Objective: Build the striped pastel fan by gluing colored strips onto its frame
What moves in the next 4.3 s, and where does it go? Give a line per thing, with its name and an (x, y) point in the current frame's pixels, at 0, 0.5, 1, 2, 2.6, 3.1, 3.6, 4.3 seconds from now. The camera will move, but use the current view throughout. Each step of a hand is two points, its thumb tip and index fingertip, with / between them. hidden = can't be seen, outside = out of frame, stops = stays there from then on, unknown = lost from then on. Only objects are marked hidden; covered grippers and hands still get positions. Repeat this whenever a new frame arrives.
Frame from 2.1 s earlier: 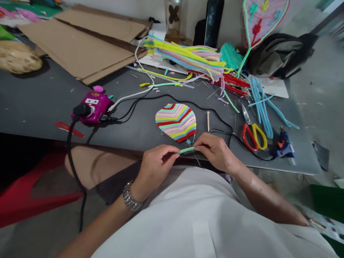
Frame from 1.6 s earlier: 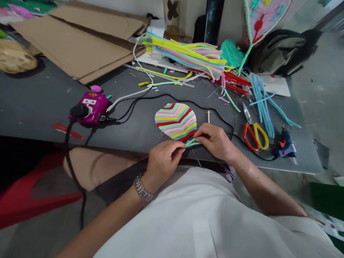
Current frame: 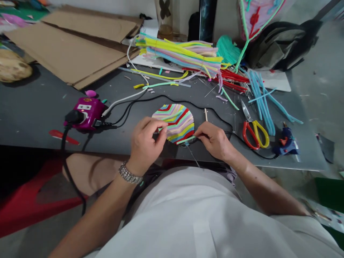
short mint green pipe cleaner strip: (184, 140) (184, 141) (185, 137) (183, 144) (181, 151) (180, 157) (186, 144) (183, 141)
left hand: (164, 128)/(167, 128) (175, 143)/(175, 143) (178, 143)/(177, 144) (181, 144)/(182, 146) (183, 150)/(182, 155) (185, 158)/(185, 161) (179, 144)/(183, 145) (175, 142)/(176, 144)
right hand: (203, 135)/(196, 139) (198, 135)/(193, 138) (199, 134)/(193, 132) (199, 141)/(193, 145) (193, 148)/(190, 152) (192, 152)/(191, 159) (196, 136)/(192, 143) (196, 133)/(190, 138)

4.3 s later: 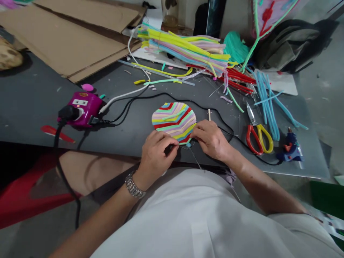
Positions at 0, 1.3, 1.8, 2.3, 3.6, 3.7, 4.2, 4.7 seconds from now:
left hand: (176, 143)/(178, 146) (178, 143)/(178, 145) (178, 142)/(178, 144) (171, 136)/(176, 138) (177, 140)/(186, 138) (177, 139)/(185, 137) (185, 143)/(184, 145) (185, 145)/(185, 147)
right hand: (198, 134)/(191, 140) (201, 134)/(192, 132) (197, 132)/(194, 138) (196, 133)/(194, 138) (200, 134)/(198, 139) (201, 134)/(198, 138) (200, 134)/(198, 139) (199, 136)/(196, 141)

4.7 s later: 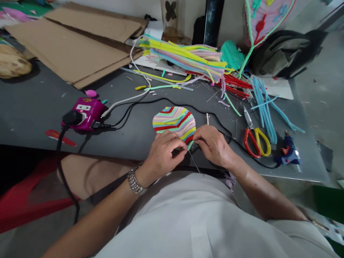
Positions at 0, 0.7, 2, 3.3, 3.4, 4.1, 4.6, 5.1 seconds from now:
left hand: (184, 148)/(184, 151) (181, 143)/(183, 145) (177, 144)/(179, 148) (178, 146)/(179, 147) (180, 144)/(182, 145) (184, 146)/(185, 150) (190, 153)/(190, 159) (177, 142)/(178, 146)
right hand: (197, 140)/(194, 144) (190, 140)/(186, 142) (191, 138)/(186, 145) (192, 138)/(187, 146) (192, 139)/(188, 145) (197, 140)/(196, 145) (196, 143)/(195, 150) (194, 136)/(193, 142)

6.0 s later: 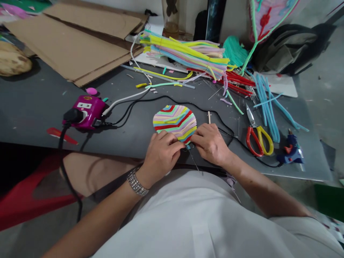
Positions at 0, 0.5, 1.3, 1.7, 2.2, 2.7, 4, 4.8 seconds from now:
right hand: (196, 139)/(194, 144) (198, 140)/(193, 144) (198, 137)/(197, 141) (198, 136)/(198, 141) (200, 137)/(198, 138) (197, 137)/(197, 141) (196, 136)/(197, 141) (186, 140)/(189, 142)

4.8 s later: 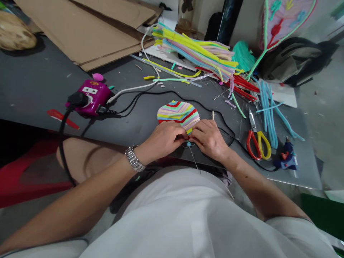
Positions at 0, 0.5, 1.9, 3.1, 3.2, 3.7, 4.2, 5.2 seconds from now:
right hand: (189, 137)/(191, 139) (189, 136)/(192, 139) (188, 136)/(192, 140) (200, 135)/(200, 139) (201, 135)/(200, 139) (201, 135)/(199, 139) (199, 134)/(198, 138) (209, 123)/(207, 125)

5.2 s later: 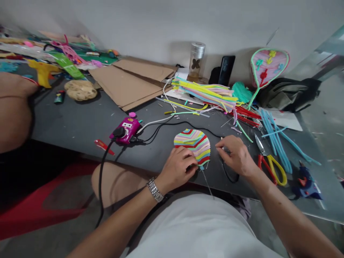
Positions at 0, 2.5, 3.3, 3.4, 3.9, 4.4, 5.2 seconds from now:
blue hot glue gun: (306, 185) hidden (262, 163) (255, 166) (235, 159) (227, 156) (219, 155)
left hand: (196, 164)/(196, 165) (197, 161)/(199, 161) (201, 169)/(199, 168) (201, 169)/(200, 167) (201, 167)/(201, 168) (193, 175)/(199, 173) (198, 178)/(203, 175)

